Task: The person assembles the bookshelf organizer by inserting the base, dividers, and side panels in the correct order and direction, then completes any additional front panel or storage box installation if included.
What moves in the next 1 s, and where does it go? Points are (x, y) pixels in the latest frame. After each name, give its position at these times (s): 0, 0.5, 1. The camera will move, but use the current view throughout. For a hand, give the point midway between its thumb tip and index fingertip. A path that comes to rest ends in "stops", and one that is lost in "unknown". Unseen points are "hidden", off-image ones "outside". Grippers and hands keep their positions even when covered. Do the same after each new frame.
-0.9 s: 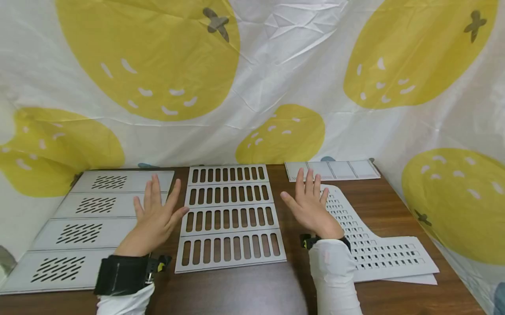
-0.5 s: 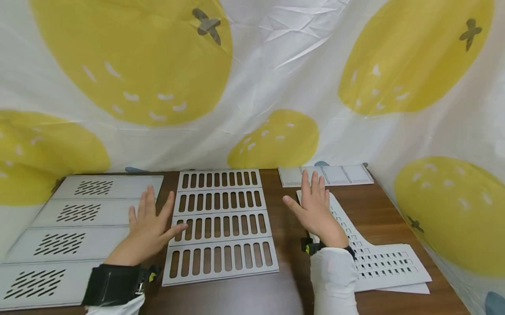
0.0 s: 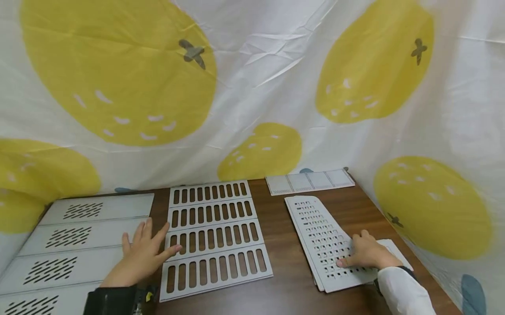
gray L-shaped perforated divider: (341, 229) (340, 208) (297, 165)
left hand: (179, 229) (193, 233) (209, 222)

